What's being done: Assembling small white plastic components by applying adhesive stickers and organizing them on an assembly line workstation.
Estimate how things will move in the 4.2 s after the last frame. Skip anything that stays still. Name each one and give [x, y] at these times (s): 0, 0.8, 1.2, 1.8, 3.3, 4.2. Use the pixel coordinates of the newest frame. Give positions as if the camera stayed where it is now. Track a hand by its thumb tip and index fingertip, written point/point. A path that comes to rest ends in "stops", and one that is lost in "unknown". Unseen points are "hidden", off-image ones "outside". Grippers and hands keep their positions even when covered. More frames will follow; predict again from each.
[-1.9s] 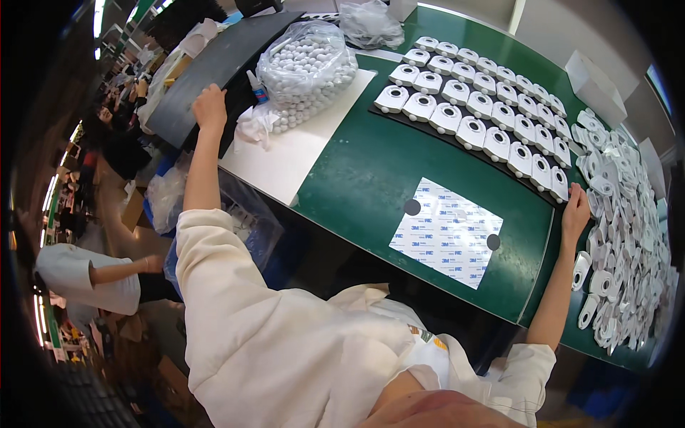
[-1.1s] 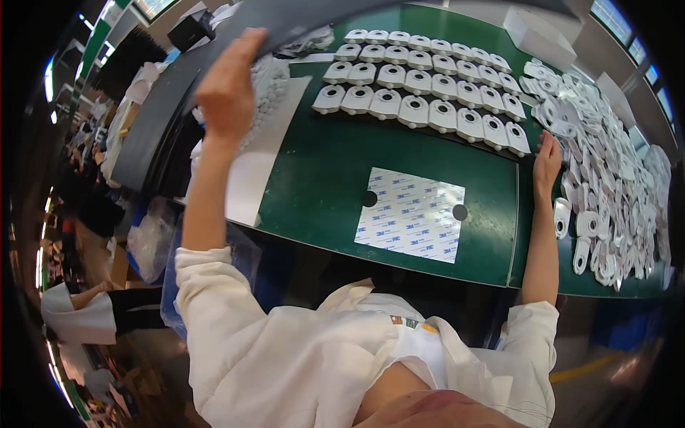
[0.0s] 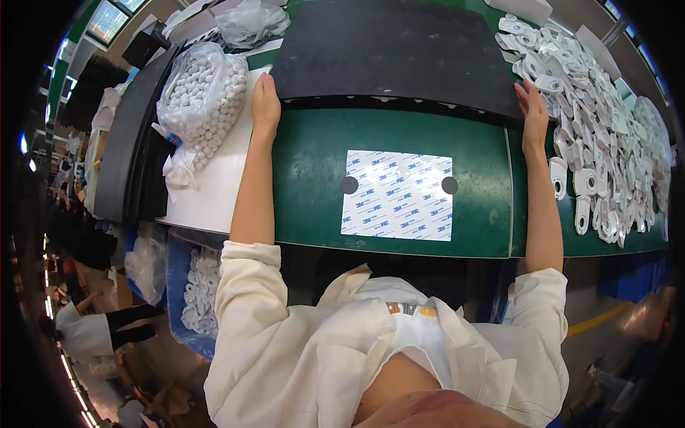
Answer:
white plastic bracket with hole: [558, 178] [558, 178] [558, 178] [558, 178] [552, 176] [529, 174]
left hand: [266, 76]/[266, 74] [268, 73]/[278, 72] [262, 72]/[276, 74] [257, 73]/[264, 71] [209, 72]/[198, 83] [212, 56]/[226, 53]
right hand: [534, 88]/[523, 81] [528, 88]/[512, 80] [527, 93]/[519, 82] [524, 86]/[521, 80] [556, 155]/[560, 154] [539, 190]/[526, 156]

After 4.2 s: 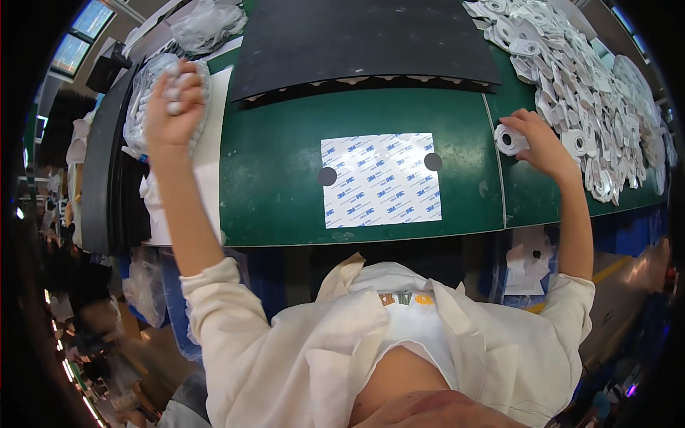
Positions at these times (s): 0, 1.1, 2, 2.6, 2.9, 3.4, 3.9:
black rectangular sheet: [364, 37] [364, 37] [364, 37] [364, 37] [364, 37] [364, 37] [316, 43]
handful of small white balls: [174, 90] [331, 114] [355, 116] [357, 122] [331, 105] [219, 109] hidden
white plastic bracket with hole: [512, 139] [389, 146] [429, 108] [417, 109] [383, 68] [258, 50] [253, 56]
left hand: [163, 72]/[176, 65] [337, 83]/[348, 77] [382, 122]/[379, 109] [394, 141]/[378, 131] [371, 112]/[346, 112] [221, 100]/[224, 96] [227, 98]/[239, 114]
right hand: [524, 154]/[506, 121] [403, 152]/[400, 145] [429, 115]/[417, 103] [419, 121]/[407, 110] [389, 81]/[379, 68] [257, 41]/[262, 38] [334, 11]/[335, 6]

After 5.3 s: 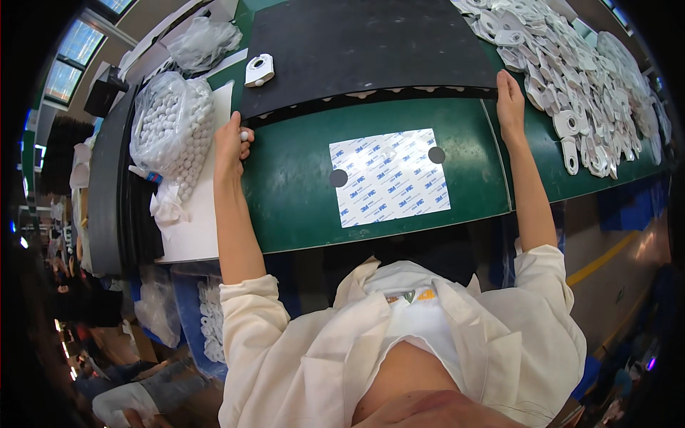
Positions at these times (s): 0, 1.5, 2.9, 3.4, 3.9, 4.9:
handful of small white balls: [244, 136] [360, 115] [352, 126] [360, 112] [371, 124] [365, 119]
white plastic bracket with hole: hidden [529, 139] [403, 143] [416, 131] [437, 110] [323, 47]
left hand: [235, 113]/[246, 128] [357, 80]/[367, 94] [366, 96]/[371, 85] [379, 109]/[379, 91] [400, 131]/[400, 117] [368, 86]/[381, 95]
right hand: [500, 72]/[502, 71] [537, 135]/[541, 127] [414, 145]/[412, 138] [421, 135]/[414, 127] [438, 117]/[428, 106] [328, 41]/[332, 33]

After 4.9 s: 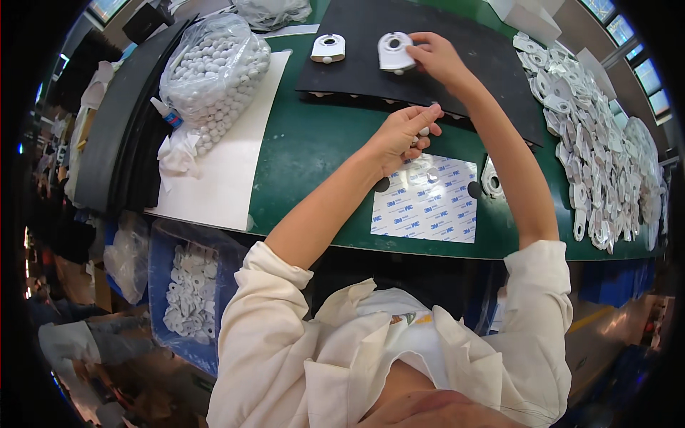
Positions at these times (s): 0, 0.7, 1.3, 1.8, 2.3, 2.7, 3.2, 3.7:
white plastic bracket with hole: [396, 51] [350, 43] [363, 43] stops
white plastic bracket with hole: [491, 179] [491, 179] [491, 179] [516, 198] [462, 157] [447, 168] [443, 173] [496, 150]
left hand: [437, 105]/[439, 117] [423, 106]/[429, 115] [425, 112]/[430, 108] [430, 104]/[436, 113] [438, 113]/[441, 113] [437, 115]/[440, 114] [434, 114]/[442, 115] [451, 151]/[450, 137]
right hand: [405, 48]/[408, 42] [337, 54]/[332, 44] [476, 107]/[461, 94] [522, 213]/[520, 183] [468, 169]/[465, 162] [453, 176]/[452, 170] [450, 180]/[448, 170] [487, 155]/[478, 144]

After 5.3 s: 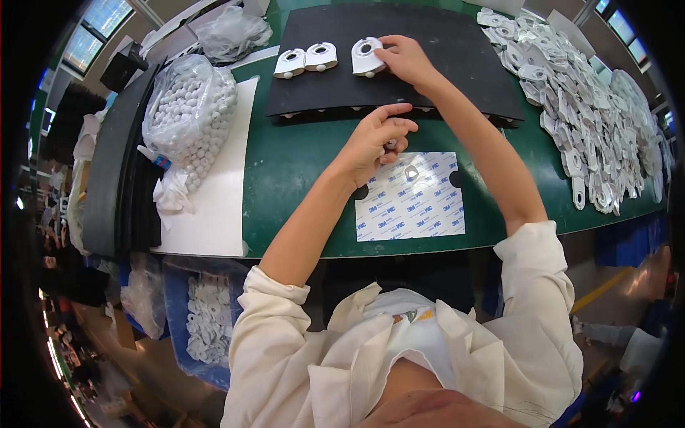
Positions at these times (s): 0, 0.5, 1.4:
left hand: [412, 125]/[409, 112] [393, 106]/[404, 122] [403, 115]/[409, 113]
right hand: [376, 52]/[378, 43] [475, 46]/[483, 35] [548, 75]/[552, 73]

